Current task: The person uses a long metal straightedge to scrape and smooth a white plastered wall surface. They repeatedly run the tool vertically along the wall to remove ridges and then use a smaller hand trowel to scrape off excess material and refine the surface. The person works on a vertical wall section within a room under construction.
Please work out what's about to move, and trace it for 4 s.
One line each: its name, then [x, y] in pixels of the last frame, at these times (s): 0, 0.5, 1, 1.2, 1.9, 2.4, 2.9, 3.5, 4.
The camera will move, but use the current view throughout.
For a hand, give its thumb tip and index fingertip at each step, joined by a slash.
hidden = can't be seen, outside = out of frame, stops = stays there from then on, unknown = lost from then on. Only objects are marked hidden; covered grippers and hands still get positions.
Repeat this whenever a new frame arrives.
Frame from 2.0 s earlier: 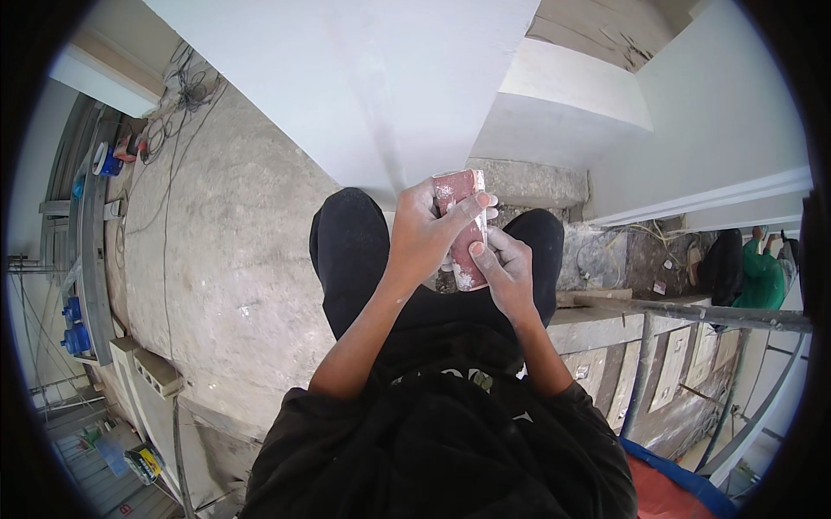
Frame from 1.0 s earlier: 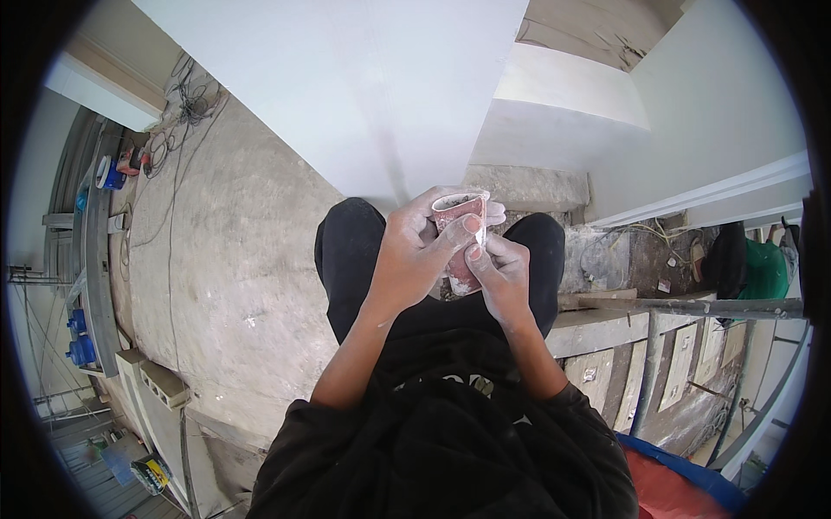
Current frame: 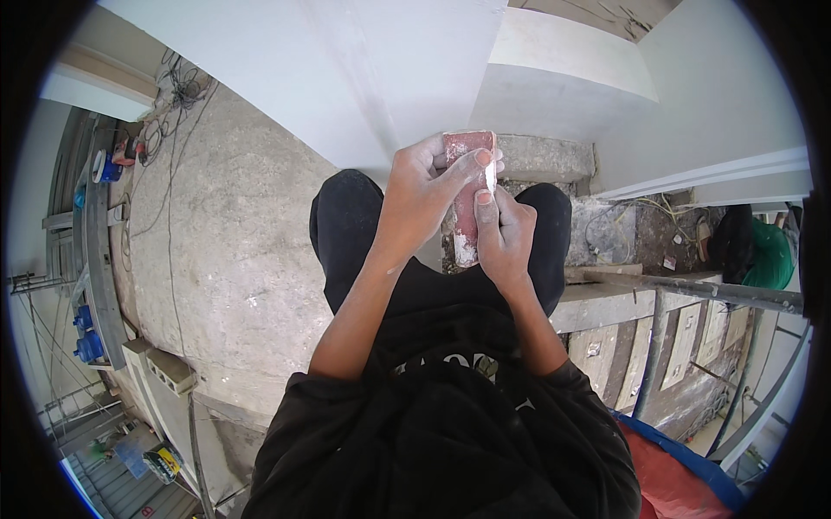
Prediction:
folded reddish sandpaper block: [469, 197] [477, 172] [501, 166] [496, 166] [481, 187] [469, 204] [463, 198] [445, 160] outside
left hand: [487, 157]/[482, 152] [474, 163]/[468, 166] [493, 198]/[484, 191] [488, 200]/[481, 191] [485, 180]/[479, 164] [465, 169]/[460, 163] [468, 188]/[463, 177] [454, 168]/[456, 155] outside
right hand: [477, 191]/[474, 203] [484, 167]/[484, 178] [522, 136]/[513, 160] [524, 137]/[512, 162] [501, 159]/[505, 180] [479, 182]/[489, 195] [478, 172]/[487, 187] [461, 156]/[469, 132] outside

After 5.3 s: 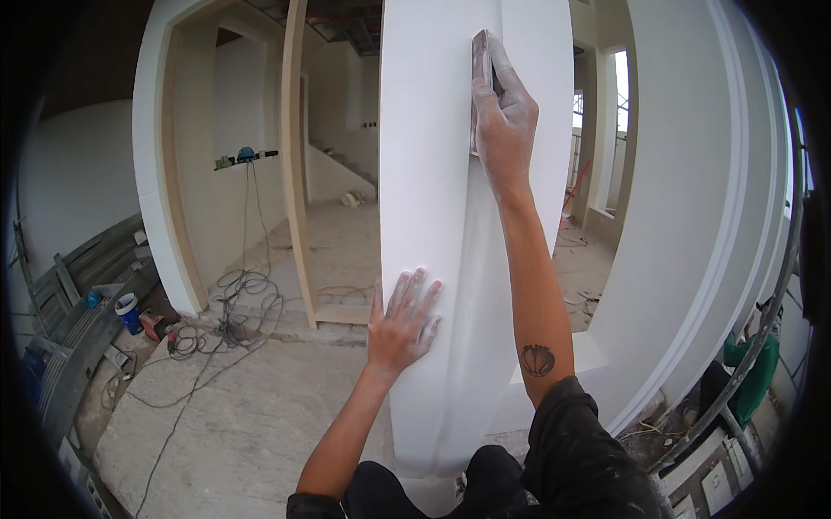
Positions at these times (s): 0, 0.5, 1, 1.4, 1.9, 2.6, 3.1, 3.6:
folded reddish sandpaper block: [479, 93] [472, 147] [477, 84] [479, 80] [472, 146] [474, 126] [482, 101] [474, 112]
right hand: [481, 90]/[491, 52] [462, 138]/[476, 89] [469, 98]/[474, 54] [474, 92]/[477, 49] [465, 134]/[472, 88] [471, 123]/[473, 77] [477, 101]/[479, 59] [467, 113]/[469, 67]

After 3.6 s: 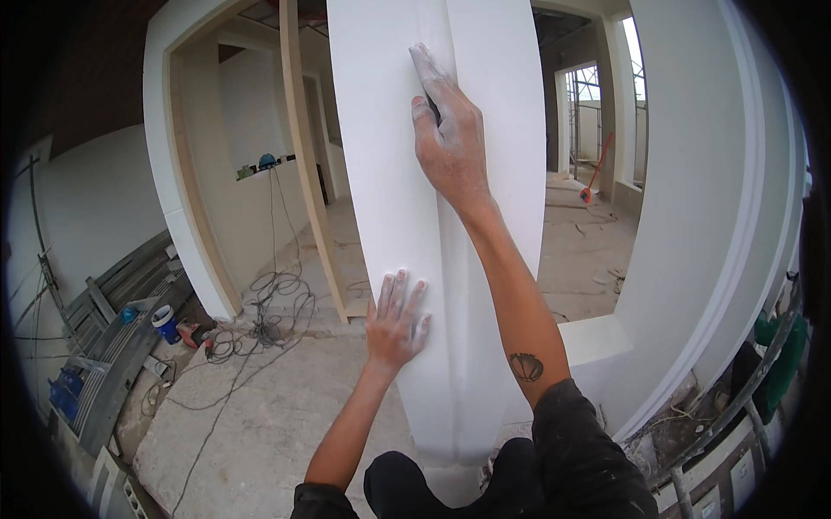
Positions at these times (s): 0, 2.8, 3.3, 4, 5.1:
folded reddish sandpaper block: [432, 106] outside outside [357, 449] [494, 408]
left hand: [421, 315]/[419, 283] outside outside [329, 443]/[358, 432] [486, 384]/[482, 380]

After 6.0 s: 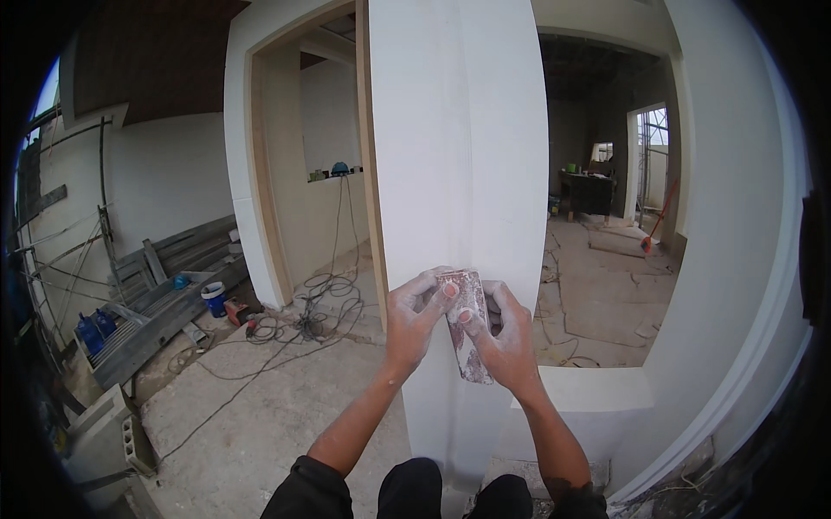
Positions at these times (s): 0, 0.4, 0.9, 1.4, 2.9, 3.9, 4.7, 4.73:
folded reddish sandpaper block: [467, 326] [475, 166] [472, 147] [469, 123] [466, 137] [465, 124] [458, 154] [461, 155]
left hand: [453, 284]/[457, 276] [457, 248]/[448, 206] [466, 269]/[451, 217] [468, 272]/[455, 219] [462, 276]/[449, 225] [459, 276]/[446, 227] stops
right hand: [463, 310]/[472, 305] [473, 146]/[481, 148] [460, 122]/[470, 117] [454, 111]/[461, 95] [453, 113]/[461, 123] [454, 113]/[456, 96] [451, 121]/[456, 118] [450, 128]/[455, 125]

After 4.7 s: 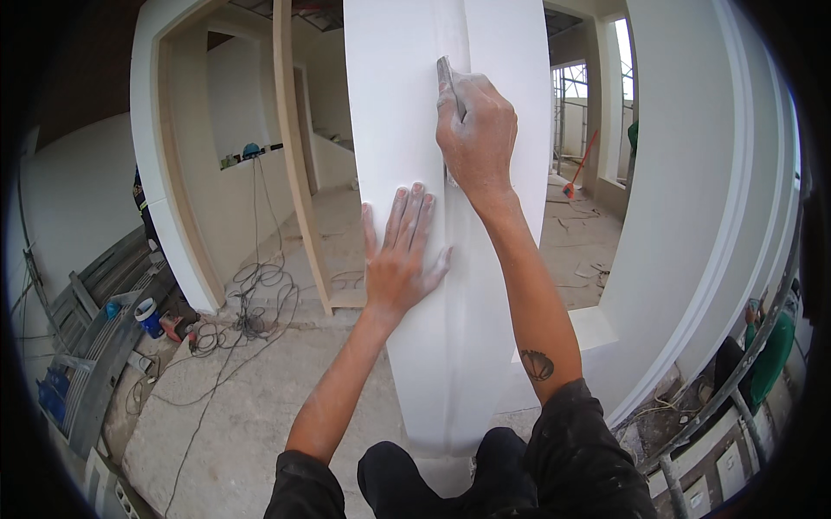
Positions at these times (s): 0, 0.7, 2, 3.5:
folded reddish sandpaper block: [449, 114] [442, 92] [474, 356] [596, 432]
left hand: [441, 251]/[427, 198] [440, 249]/[425, 196] outside outside
right hand: [446, 83]/[447, 80] [437, 66]/[440, 67] [470, 358]/[480, 337] [599, 423]/[602, 418]

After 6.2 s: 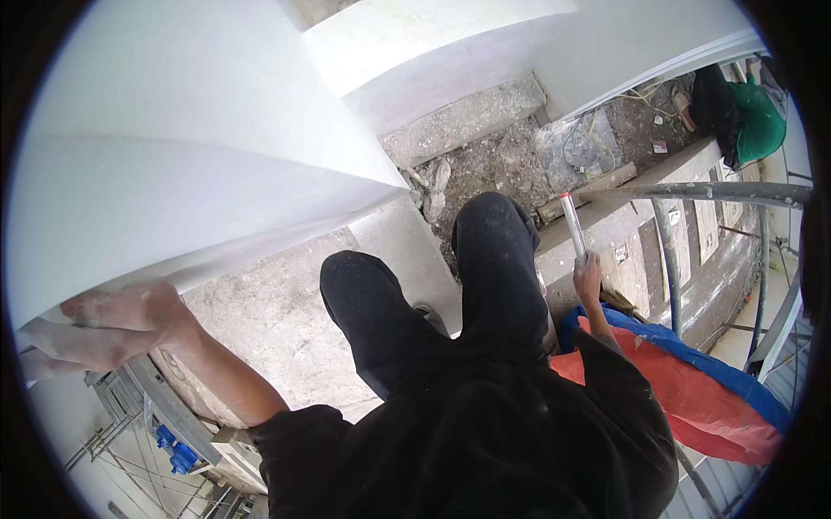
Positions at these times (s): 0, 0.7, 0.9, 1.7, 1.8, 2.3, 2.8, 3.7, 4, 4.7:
white pipe with orange end: [575, 234] [629, 333] [658, 345] hidden hidden hidden hidden hidden hidden hidden
right hand: [578, 260]/[587, 252] [620, 358]/[631, 349] [647, 352]/[654, 343] unknown

